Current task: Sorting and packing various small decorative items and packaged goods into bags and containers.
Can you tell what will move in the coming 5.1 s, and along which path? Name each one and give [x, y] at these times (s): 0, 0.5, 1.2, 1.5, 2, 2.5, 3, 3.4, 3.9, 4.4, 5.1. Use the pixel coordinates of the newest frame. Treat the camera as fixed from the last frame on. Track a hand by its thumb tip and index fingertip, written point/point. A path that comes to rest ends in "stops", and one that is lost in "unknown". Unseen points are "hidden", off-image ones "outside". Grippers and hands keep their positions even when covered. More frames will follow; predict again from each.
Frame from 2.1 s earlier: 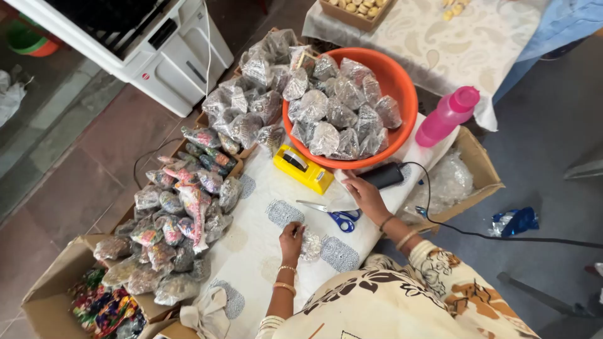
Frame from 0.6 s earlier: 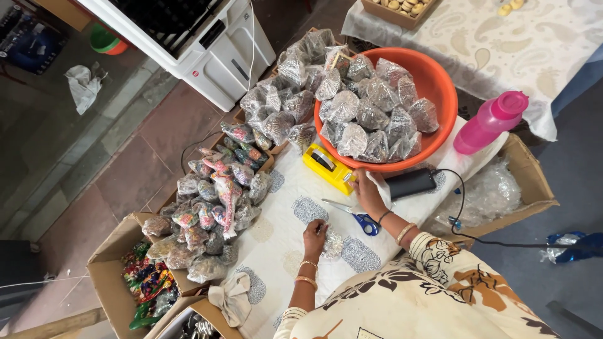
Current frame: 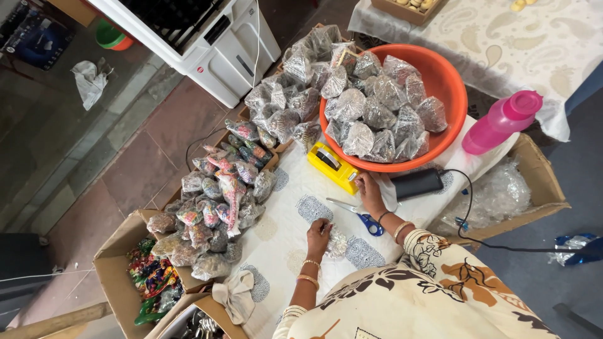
plastic-wrapped silver ornament: [337, 243] [338, 246] [339, 245] [339, 245] [339, 240] [343, 241] [343, 240] [340, 235] [339, 228] [349, 207] [425, 106]
left hand: [331, 224]/[328, 221] [333, 226]/[330, 223] [332, 226]/[329, 222] [332, 226]/[329, 222] [330, 224]/[329, 223] [332, 228]/[330, 224] [332, 223]/[330, 219] [330, 220]/[328, 219] [334, 221]/[340, 219] [332, 218]/[341, 221] [341, 253]/[332, 229]
right hand: [356, 180]/[359, 178] [350, 209]/[350, 206] [332, 224]/[334, 220] [332, 225]/[334, 220] [334, 224]/[334, 212] [336, 225]/[332, 219] [338, 222]/[333, 219] [337, 220]/[334, 209] [347, 233]/[339, 217] [356, 215]/[351, 207] [434, 112]/[433, 105]

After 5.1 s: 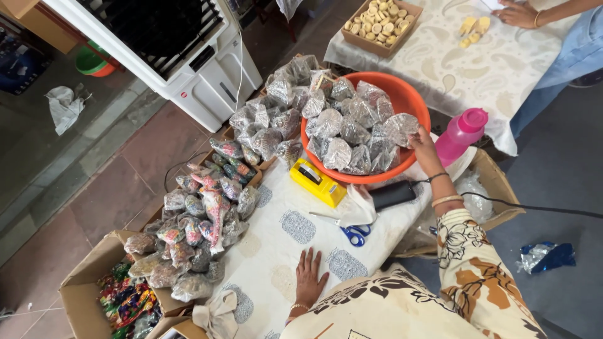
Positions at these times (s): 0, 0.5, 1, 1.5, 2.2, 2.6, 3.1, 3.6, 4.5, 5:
clear plastic bag: hidden hidden hidden hidden hidden hidden hidden hidden [461, 231] [397, 242]
left hand: [329, 273]/[319, 250] [333, 273]/[321, 250] [334, 272]/[322, 249] [331, 270]/[321, 247] [323, 275]/[315, 252] [327, 275]/[316, 250] [328, 277]/[318, 251] [328, 278]/[318, 252] [329, 272]/[319, 247] [361, 249]/[367, 249]
right hand: [409, 134]/[408, 129] [417, 127]/[419, 120] [414, 129]/[419, 120] [398, 142]/[404, 135] [440, 261]/[442, 259] [440, 247]/[445, 239] [445, 231]/[443, 229] [482, 200]/[479, 196] [468, 225]/[464, 222] [409, 247]/[402, 239]

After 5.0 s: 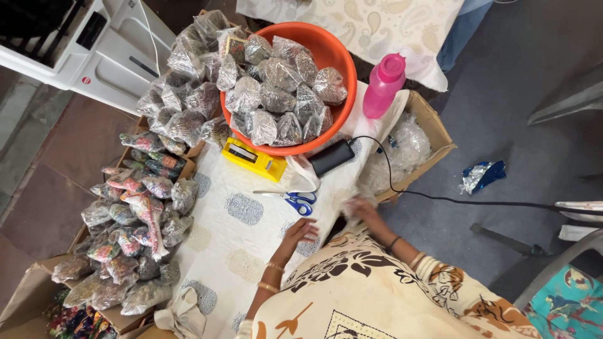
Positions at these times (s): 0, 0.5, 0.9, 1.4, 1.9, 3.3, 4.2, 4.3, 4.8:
clear plastic bag: [343, 207] [329, 209] [313, 219] [296, 220] [279, 243] [281, 257] [296, 242] [295, 242] [287, 250]
left hand: [309, 225]/[316, 222] [302, 218]/[304, 210] [292, 230]/[287, 224] [267, 244]/[262, 245] [280, 256]/[267, 244] [261, 268]/[251, 254] [282, 249]/[280, 242] [283, 249]/[282, 245] [270, 257]/[266, 259]
right hand: [354, 209]/[347, 202] [353, 199]/[352, 195] [340, 193]/[339, 192] [319, 194]/[320, 193] [293, 247]/[286, 237] [301, 248]/[292, 241] [290, 225]/[292, 219] [290, 228]/[291, 222] [298, 212]/[296, 202]

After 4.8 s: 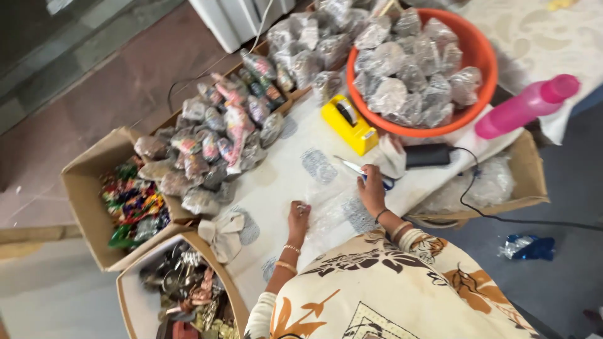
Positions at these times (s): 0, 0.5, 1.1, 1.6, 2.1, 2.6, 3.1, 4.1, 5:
clear plastic bag: [330, 207] [318, 204] [315, 192] [312, 184] [309, 178] [319, 178] [315, 185] [329, 187] [329, 187]
left hand: [310, 205]/[304, 205] [302, 213]/[296, 211] [297, 181]/[295, 182] [290, 178]/[286, 177] [282, 176]/[284, 172] [331, 203]/[310, 179] [316, 203]/[301, 182] [329, 216]/[313, 187] [324, 221]/[328, 215]
right hand: [358, 178]/[362, 168] [328, 203]/[331, 172] [330, 199]/[330, 173] [328, 196]/[331, 169] [328, 195]/[335, 166] [330, 192]/[336, 166] [331, 190]/[338, 165] [334, 186]/[344, 162] [344, 185]/[351, 161]

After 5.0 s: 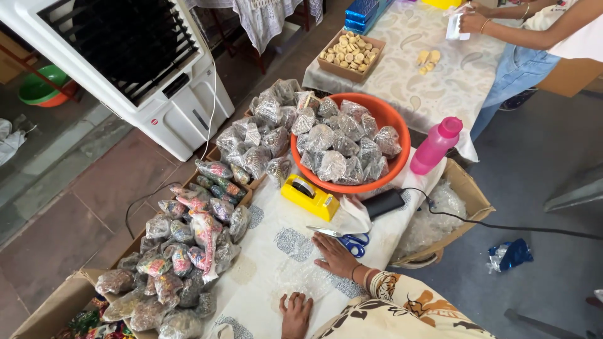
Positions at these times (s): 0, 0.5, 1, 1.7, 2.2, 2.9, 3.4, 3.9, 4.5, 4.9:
blue-handled scissors: [344, 238] [344, 238] [336, 241] [344, 242] [323, 244] [313, 246] [317, 250] stops
left hand: [308, 307]/[311, 298] [308, 303]/[302, 307] [319, 293]/[301, 265] [304, 285]/[309, 269] [298, 284]/[313, 269] [308, 318]/[312, 304] [296, 300]/[298, 288] [289, 291]/[292, 280] [291, 283]/[286, 277] outside
right hand: [314, 262]/[313, 236] [308, 264]/[306, 247] [335, 255]/[331, 240] [342, 246]/[344, 237] [315, 256]/[314, 249] [319, 249]/[317, 236] [369, 279]/[366, 267] [387, 259]/[388, 255] [387, 265]/[392, 262] [382, 261]/[388, 261]

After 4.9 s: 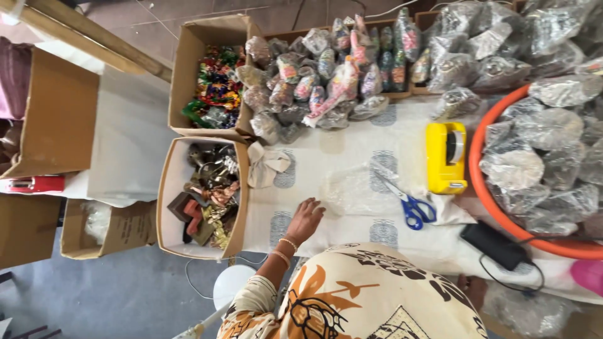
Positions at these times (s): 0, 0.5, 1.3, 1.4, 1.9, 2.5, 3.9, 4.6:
white wiping cloth: [447, 209] [447, 209] [447, 209] [447, 209] [447, 209] [447, 209] [396, 176] [391, 180]
blue-handled scissors: [405, 200] [405, 200] [405, 200] [405, 200] [447, 208] [422, 199] [445, 228] [445, 228]
ribbed shiny metal ornament: [228, 165] [247, 158] hidden hidden hidden [379, 175] [368, 181] [369, 181]
left hand: [321, 216]/[324, 209] [261, 172]/[262, 167] unknown
right hand: [462, 273]/[466, 279] [436, 247]/[439, 250] [444, 245]/[448, 249] [445, 244]/[450, 247] [408, 201]/[421, 189] [400, 222]/[414, 202] [385, 191]/[383, 183] [374, 197]/[372, 183]

